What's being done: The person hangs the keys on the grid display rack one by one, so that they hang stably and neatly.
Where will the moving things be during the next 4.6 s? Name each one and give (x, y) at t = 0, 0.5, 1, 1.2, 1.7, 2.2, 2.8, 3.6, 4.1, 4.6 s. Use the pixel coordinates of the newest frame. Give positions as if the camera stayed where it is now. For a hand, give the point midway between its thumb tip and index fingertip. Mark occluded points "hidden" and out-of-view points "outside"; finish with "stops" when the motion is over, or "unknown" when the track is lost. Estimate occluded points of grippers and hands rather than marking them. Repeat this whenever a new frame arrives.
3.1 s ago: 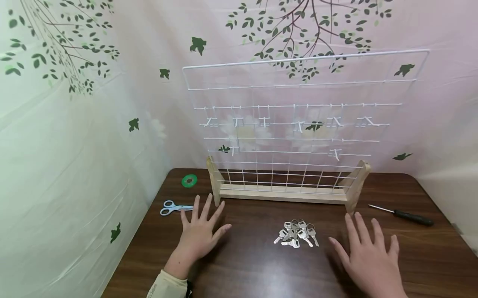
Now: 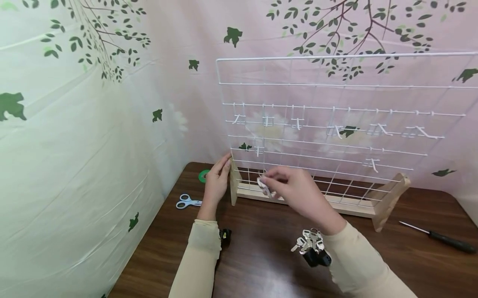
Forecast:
silver key on a ring: (264, 186) (236, 145) (235, 139) (235, 137) (236, 132) stops
silver key on a ring: hidden hidden hidden hidden hidden (314, 236) (314, 236) (312, 236) (304, 224) (272, 186)
right hand: (265, 182) (238, 135) (237, 131) (238, 131) (276, 150) (332, 222) (327, 236) (325, 237) (309, 220) (276, 184)

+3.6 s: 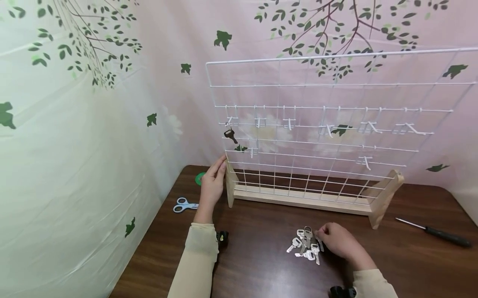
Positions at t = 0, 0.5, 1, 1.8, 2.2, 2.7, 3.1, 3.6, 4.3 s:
silver key on a ring: (308, 236) (300, 224) (266, 187) (253, 170) (252, 164) (252, 159) stops
right hand: (322, 236) (305, 220) (271, 184) (257, 164) (258, 166) (270, 166) (303, 191) (315, 237) (310, 237)

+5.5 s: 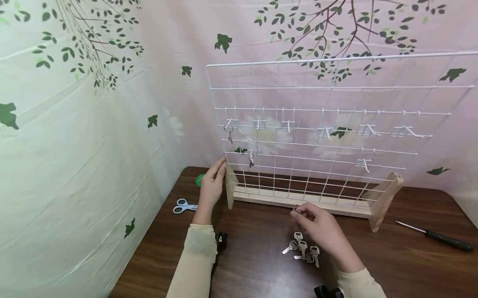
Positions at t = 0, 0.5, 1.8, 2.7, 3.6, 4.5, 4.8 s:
silver key on a ring: (297, 211) (277, 191) (259, 143) (258, 142) (259, 138) stops
right hand: (297, 218) (277, 193) (259, 142) (262, 143) (280, 158) (322, 243) (322, 252)

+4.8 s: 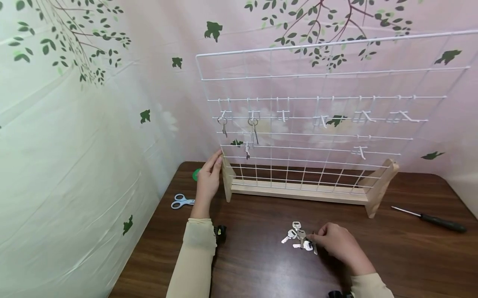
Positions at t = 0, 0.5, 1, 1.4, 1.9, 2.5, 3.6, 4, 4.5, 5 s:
silver key on a ring: (313, 245) (312, 246) (314, 248) (315, 247) (310, 236) (298, 210) (282, 147) (280, 138) stops
right hand: (319, 242) (317, 244) (315, 245) (316, 242) (317, 233) (306, 205) (289, 137) (288, 128) stops

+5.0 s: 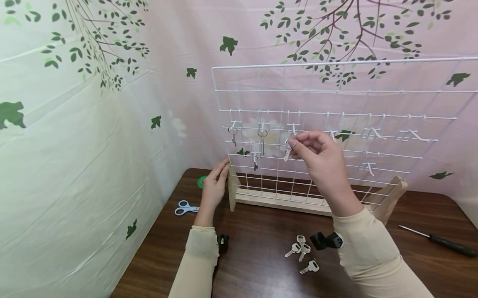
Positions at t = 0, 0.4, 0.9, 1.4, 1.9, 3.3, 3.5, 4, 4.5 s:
silver key on a ring: (305, 251) (305, 251) (305, 251) (305, 251) (305, 251) (305, 246) (306, 241) (308, 225) (311, 214)
right hand: (297, 141) (297, 140) (300, 147) (314, 198) (312, 251) (311, 245) (310, 238) (310, 221) (316, 210)

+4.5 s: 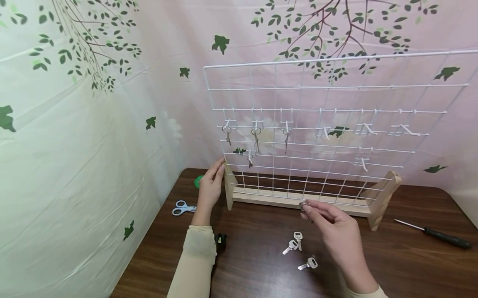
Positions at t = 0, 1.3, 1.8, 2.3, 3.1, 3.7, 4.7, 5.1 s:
silver key on a ring: (305, 210) (310, 197) (308, 208) (327, 173) (329, 149) (322, 147) (322, 143) (322, 143)
right hand: (311, 206) (316, 195) (310, 202) (330, 165) (333, 139) (331, 138) (347, 143) (336, 175)

